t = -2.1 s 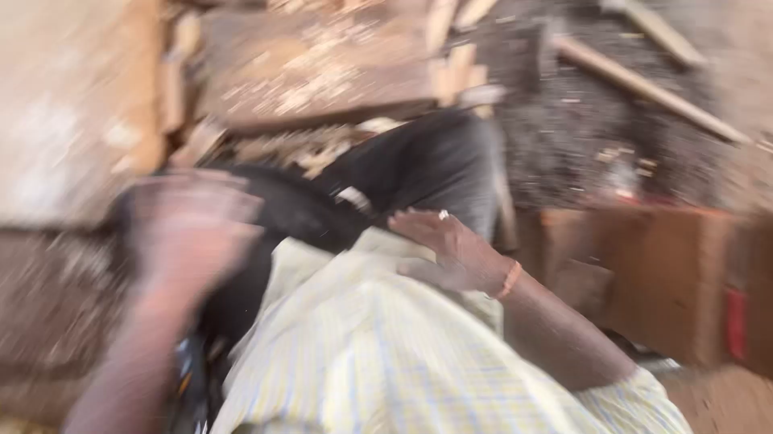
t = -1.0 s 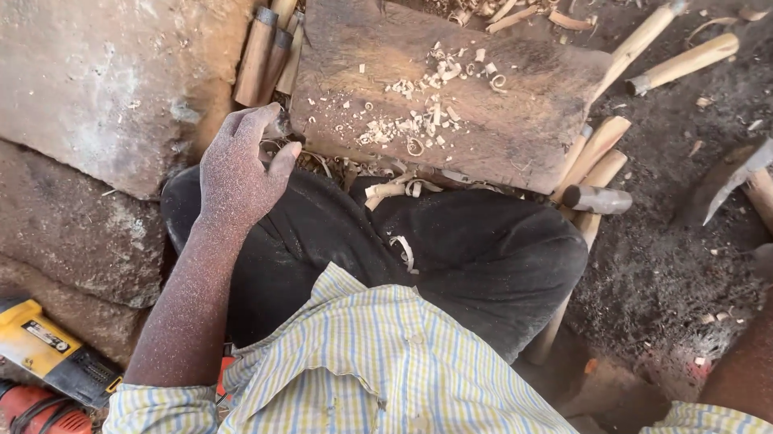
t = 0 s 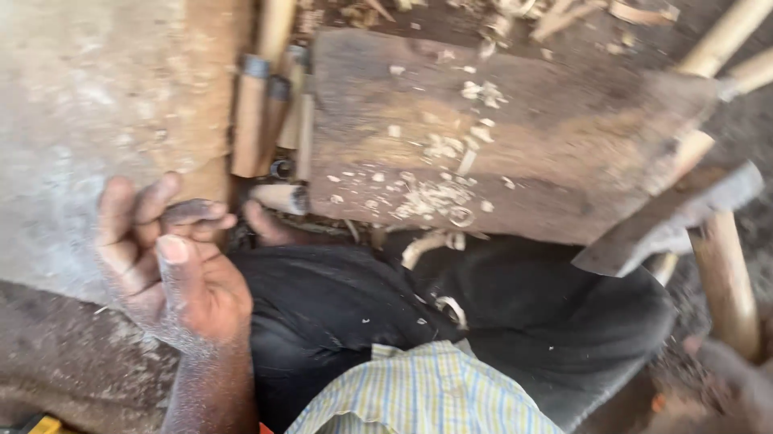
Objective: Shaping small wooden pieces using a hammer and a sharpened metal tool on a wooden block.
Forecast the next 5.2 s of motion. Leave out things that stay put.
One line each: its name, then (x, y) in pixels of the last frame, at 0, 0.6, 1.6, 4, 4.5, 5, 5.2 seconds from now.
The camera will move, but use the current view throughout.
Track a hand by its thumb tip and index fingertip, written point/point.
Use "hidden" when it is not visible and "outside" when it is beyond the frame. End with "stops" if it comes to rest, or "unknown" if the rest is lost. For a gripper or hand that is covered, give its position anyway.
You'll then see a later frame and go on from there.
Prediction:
long-handled adze: (727, 277) (651, 283) outside hidden hidden (609, 287) (617, 356)
pale wooden handle with metal ferrule: (278, 197) (278, 197) (184, 422) (287, 337) (287, 316) (260, 372) outside
left hand: (177, 235)/(123, 193) (104, 343)/(74, 264) outside (280, 319)/(281, 287) (263, 291)/(281, 259) (260, 333)/(211, 296) outside
right hand: (709, 346)/(750, 334) (614, 326)/(653, 312) (598, 385)/(621, 345) unknown

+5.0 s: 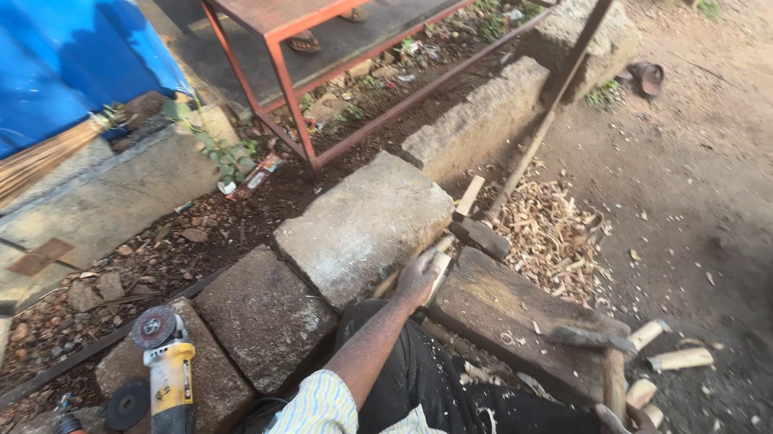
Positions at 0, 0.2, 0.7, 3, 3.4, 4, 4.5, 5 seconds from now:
long-handled adze: (615, 386) (614, 394) (659, 421) (659, 421) (659, 421) (659, 421) outside (685, 431)
left hand: (437, 271)/(428, 251) (419, 263)/(403, 239) (383, 277)/(382, 275) (326, 378)/(304, 328) (323, 373)/(299, 324) (312, 356)/(304, 337) (431, 409)/(407, 384) (406, 351)/(385, 330)
right hand: (599, 410)/(614, 406) (609, 426)/(621, 416) outside unknown

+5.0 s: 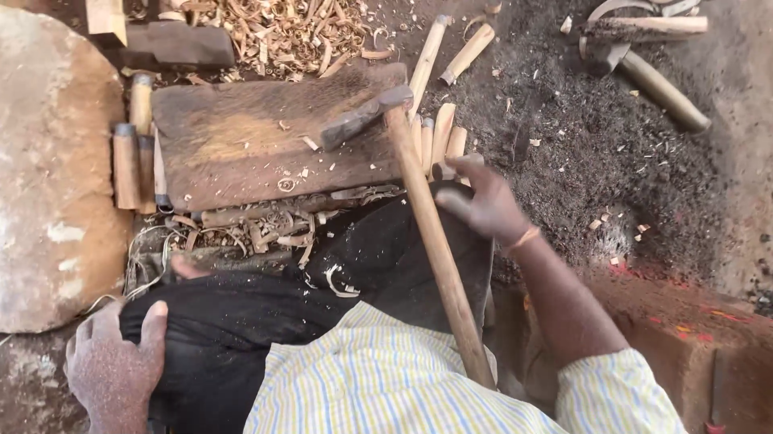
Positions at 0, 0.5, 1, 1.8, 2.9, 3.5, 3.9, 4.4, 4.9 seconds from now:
long-handled adze: (425, 217) (425, 217) (406, 199) (412, 208) (449, 181) stops
small short-handled hammer: hidden hidden hidden hidden (511, 162) (534, 190) (527, 130) stops
short tan wooden handle blank: (455, 147) (455, 147) (455, 147) (455, 147) (455, 147) (455, 147) (455, 147) (453, 122) (353, 11)
left hand: (161, 310)/(115, 309) (331, 300)/(325, 283) (131, 187)/(113, 178) (153, 170)/(150, 161) (134, 179)/(120, 175) (281, 242)/(268, 230) (224, 215)/(226, 208) (234, 224)/(228, 211) (305, 192)/(273, 174)
right hand: (444, 189)/(455, 161) (444, 121)/(442, 97) (416, 197)/(427, 153) (398, 171)/(415, 136) (510, 178)/(523, 177) (519, 149)/(533, 148) (508, 134)/(528, 115) (475, 145)/(486, 96) outside

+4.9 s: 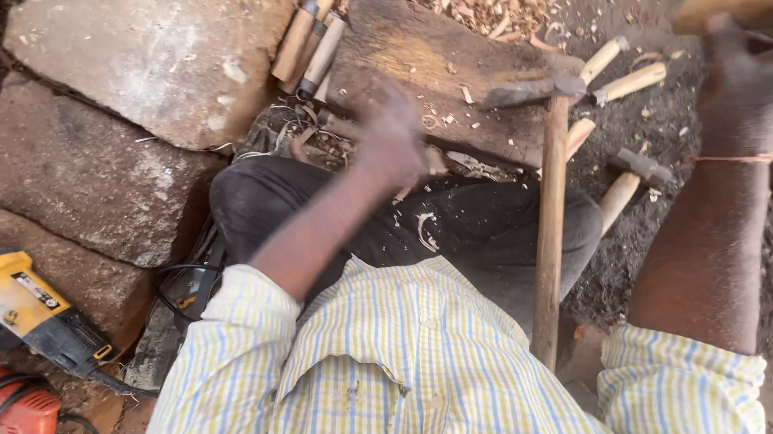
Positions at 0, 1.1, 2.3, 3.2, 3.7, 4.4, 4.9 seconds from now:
long-handled adze: (551, 205) (547, 137) (515, 183) (746, 246) (462, 211) (466, 171) (449, 128)
short tan wooden handle blank: (715, 14) (388, 67) (325, 98) (332, 116) (315, 93) (308, 72) (317, 77)
left hand: (432, 149)/(407, 117) (432, 117)/(428, 89) (318, 43)/(328, 31) (381, 108)/(364, 71) (362, 82)/(346, 59) (340, 40)/(345, 23) (342, 34)/(364, 40)
right hand: (728, 43)/(709, 35) (527, 147)/(556, 72) (495, 185)/(516, 129) (602, 187)/(617, 140) (460, 238)/(475, 161) (454, 195)/(470, 124) (443, 178)/(444, 94)

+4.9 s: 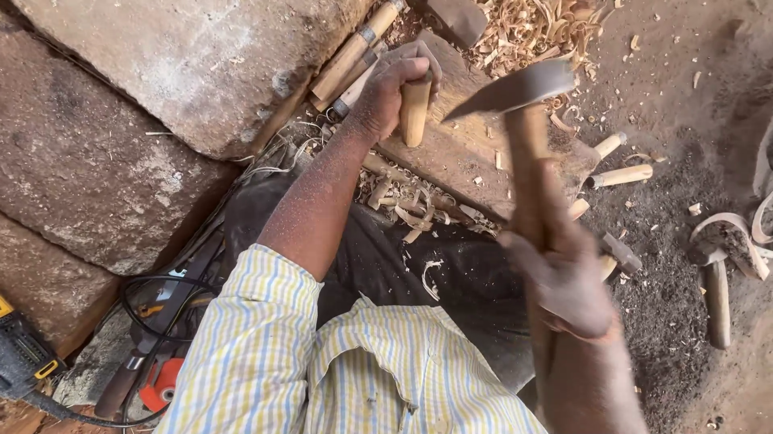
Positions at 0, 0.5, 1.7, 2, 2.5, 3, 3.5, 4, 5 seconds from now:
long-handled adze: (535, 199) (542, 172) (525, 161) (626, 156) (497, 175) (476, 179) (472, 189) (497, 188) (486, 207)
short tan wooden handle blank: (414, 111) (415, 111) (408, 115) (412, 111) (406, 122) (409, 128) (411, 119) (410, 118) (404, 105)
left hand: (419, 64)/(433, 75) (426, 66)/(430, 78) (419, 71)/(425, 81) (420, 63)/(426, 75) (422, 61)/(427, 79) (424, 62)/(420, 81) (424, 68)/(426, 82) (415, 62)/(419, 77) (402, 36)/(418, 66)
right hand: (508, 243)/(545, 166) (520, 228)/(575, 151) (486, 210)/(522, 104) (555, 231)/(645, 147) (491, 213)/(512, 133) (471, 212)/(481, 141) (482, 227)/(489, 166) (499, 227)/(512, 165) (470, 236)/(491, 172)

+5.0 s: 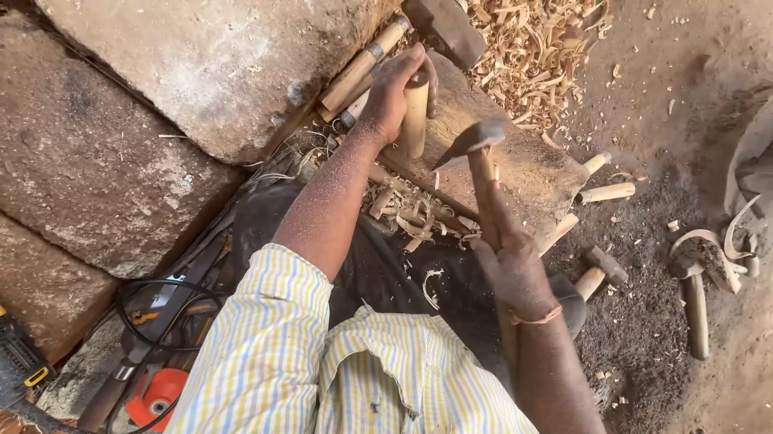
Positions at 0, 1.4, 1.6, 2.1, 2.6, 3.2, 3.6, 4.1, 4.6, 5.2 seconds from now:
long-handled adze: (492, 217) (562, 179) (537, 174) (516, 182) (499, 187) (494, 198) (469, 208) (487, 216) (498, 194) (545, 174)
short tan wooden handle blank: (414, 116) (419, 128) (419, 127) (422, 134) (422, 134) (419, 124) (421, 117) (415, 126) (414, 133) (419, 128)
left hand: (417, 50)/(429, 80) (439, 89)/(438, 97) (436, 75)/(436, 86) (432, 81)/(431, 91) (430, 79)/(429, 90) (442, 84)/(436, 91) (427, 70)/(434, 85) (416, 62)/(430, 87) (430, 81)/(427, 93) (436, 86)/(439, 95)
right hand: (475, 245)/(497, 184) (546, 239)/(566, 179) (522, 229)/(551, 156) (525, 227)/(548, 144) (480, 227)/(489, 149) (476, 230)/(483, 157) (463, 234)/(462, 169) (474, 246)/(492, 182) (490, 225)/(525, 151) (543, 222)/(552, 170)

